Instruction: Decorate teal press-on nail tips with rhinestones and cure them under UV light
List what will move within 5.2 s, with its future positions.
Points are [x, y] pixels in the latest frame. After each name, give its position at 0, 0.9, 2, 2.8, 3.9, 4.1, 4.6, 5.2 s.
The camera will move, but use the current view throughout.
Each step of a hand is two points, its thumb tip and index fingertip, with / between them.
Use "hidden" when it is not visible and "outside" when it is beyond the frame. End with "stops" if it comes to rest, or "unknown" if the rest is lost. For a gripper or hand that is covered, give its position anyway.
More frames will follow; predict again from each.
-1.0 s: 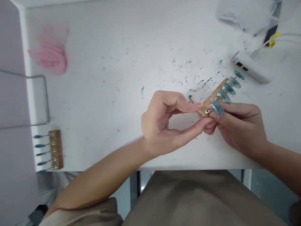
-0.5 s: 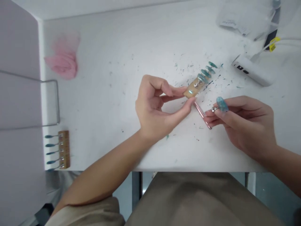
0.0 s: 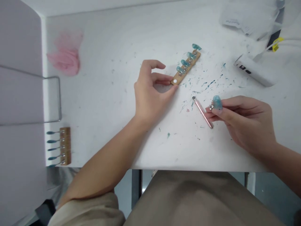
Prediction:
teal nail tip on metal peg: [217, 103] [213, 112] [180, 85] [184, 87] [191, 99] [191, 100] [193, 100] [194, 102]
rose-gold pen with metal ball tip: [203, 113] [203, 113] [203, 113] [200, 106] [206, 113] [209, 110] [210, 107] [208, 109]
left hand: [178, 88]/[163, 72] [213, 124]/[218, 115] [190, 92]/[183, 88] [192, 98]/[182, 91] [202, 110]/[195, 100] [204, 109]/[197, 102] [200, 108]/[196, 104] [203, 109]/[199, 105]
right hand: [214, 111]/[212, 108] [212, 117]/[208, 112] [243, 87]/[235, 64] [207, 110]/[205, 111] [210, 121]/[204, 116] [212, 119]/[205, 112] [213, 114]/[207, 106] [212, 115]/[204, 108]

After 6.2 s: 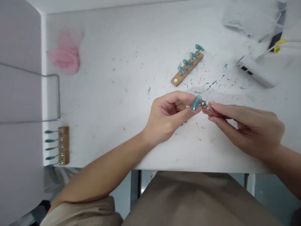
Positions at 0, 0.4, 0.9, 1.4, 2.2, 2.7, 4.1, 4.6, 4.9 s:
rose-gold pen with metal ball tip: [210, 109] [207, 113] [211, 109] [205, 113] [209, 111] [211, 108] [219, 101] [214, 106] [210, 110]
right hand: [213, 118]/[203, 109] [212, 119]/[200, 116] [214, 115]/[209, 108] [212, 119]/[205, 115] [213, 116]/[206, 111] [214, 115]/[205, 108] [217, 113]/[213, 97] [215, 115]/[206, 105] [214, 117]/[206, 111]

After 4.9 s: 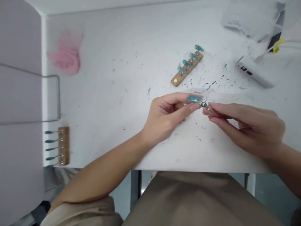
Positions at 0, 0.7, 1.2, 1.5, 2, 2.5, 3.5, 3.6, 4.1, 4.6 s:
teal nail tip on metal peg: [195, 100] [195, 101] [194, 100] [194, 100] [192, 97] [195, 93] [199, 96] stops
rose-gold pen with metal ball tip: [210, 110] [211, 110] [212, 108] [212, 107] [218, 101] [218, 100] [202, 130] [202, 129] stops
left hand: [205, 105]/[203, 101] [206, 105]/[204, 101] [208, 106]/[204, 101] [206, 106]/[203, 102] [201, 103]/[192, 99] [202, 103]/[194, 99] [202, 107]/[198, 102] stops
right hand: [214, 117]/[206, 111] [213, 118]/[205, 111] [214, 118]/[206, 110] [214, 116]/[206, 108] [216, 114]/[212, 97] [217, 112]/[211, 96] [209, 129]/[199, 129] [209, 129]/[199, 127] [210, 128]/[203, 126] [210, 129]/[203, 125]

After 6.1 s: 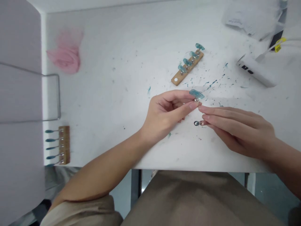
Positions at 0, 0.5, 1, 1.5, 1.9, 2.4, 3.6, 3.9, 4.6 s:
teal nail tip on metal peg: [197, 95] [197, 95] [195, 98] [198, 105] [198, 107] [199, 105] [196, 103] [195, 104] [198, 106]
rose-gold pen with metal ball tip: [204, 123] [221, 103] [213, 111] [210, 114] [212, 109] [209, 117] [212, 113] [212, 113] [213, 109]
left hand: [202, 105]/[196, 101] [203, 106]/[198, 101] [205, 105]/[202, 99] [207, 109]/[206, 105] [209, 114]/[207, 109] [204, 108]/[208, 105] [207, 111]/[205, 104] [206, 111]/[202, 102] [208, 114]/[201, 108]
right hand: [213, 124]/[201, 124] [223, 117]/[213, 101] [217, 119]/[210, 111] [214, 119]/[206, 114] [217, 117]/[210, 110] [214, 120]/[207, 117] [216, 121]/[210, 114] [216, 120]/[208, 116] [216, 117]/[210, 111]

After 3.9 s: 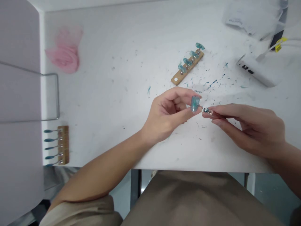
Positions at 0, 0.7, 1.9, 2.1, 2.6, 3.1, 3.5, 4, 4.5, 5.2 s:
teal nail tip on metal peg: [195, 104] [198, 107] [198, 105] [199, 104] [195, 96] [196, 98] stops
rose-gold pen with metal ball tip: [212, 113] [213, 109] [214, 107] [223, 97] [217, 105] [212, 110] stops
left hand: [206, 111]/[202, 103] [208, 114]/[201, 109] [205, 112]/[201, 109] [205, 111]/[201, 107] [200, 104]/[199, 98] [203, 105]/[201, 100] [205, 107]/[205, 103] [204, 107]/[205, 105] [205, 107]/[205, 105] [201, 103]/[207, 103]
right hand: [216, 121]/[208, 116] [216, 117]/[210, 111] [216, 117]/[212, 107] [221, 113]/[217, 98] [218, 117]/[210, 107] [215, 118]/[209, 112] [214, 118]/[208, 111] [216, 117]/[208, 110] [216, 116]/[209, 109] [216, 119]/[209, 110]

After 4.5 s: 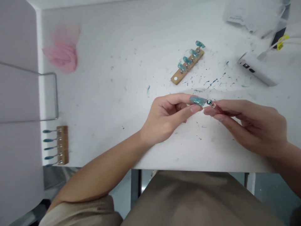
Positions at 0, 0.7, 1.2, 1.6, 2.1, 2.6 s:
rose-gold pen with metal ball tip: [215, 107] [214, 109] [211, 115] [217, 103] [201, 119] [205, 118]
left hand: [205, 106]/[205, 104] [201, 103]/[208, 103] [202, 103]/[207, 101] [200, 103]/[202, 103] [202, 104]/[198, 102] [203, 104]/[199, 103]
right hand: [217, 116]/[210, 109] [216, 119]/[209, 110] [215, 120]/[208, 116] [216, 113]/[214, 107] [205, 121]/[203, 120] [212, 116]/[207, 104]

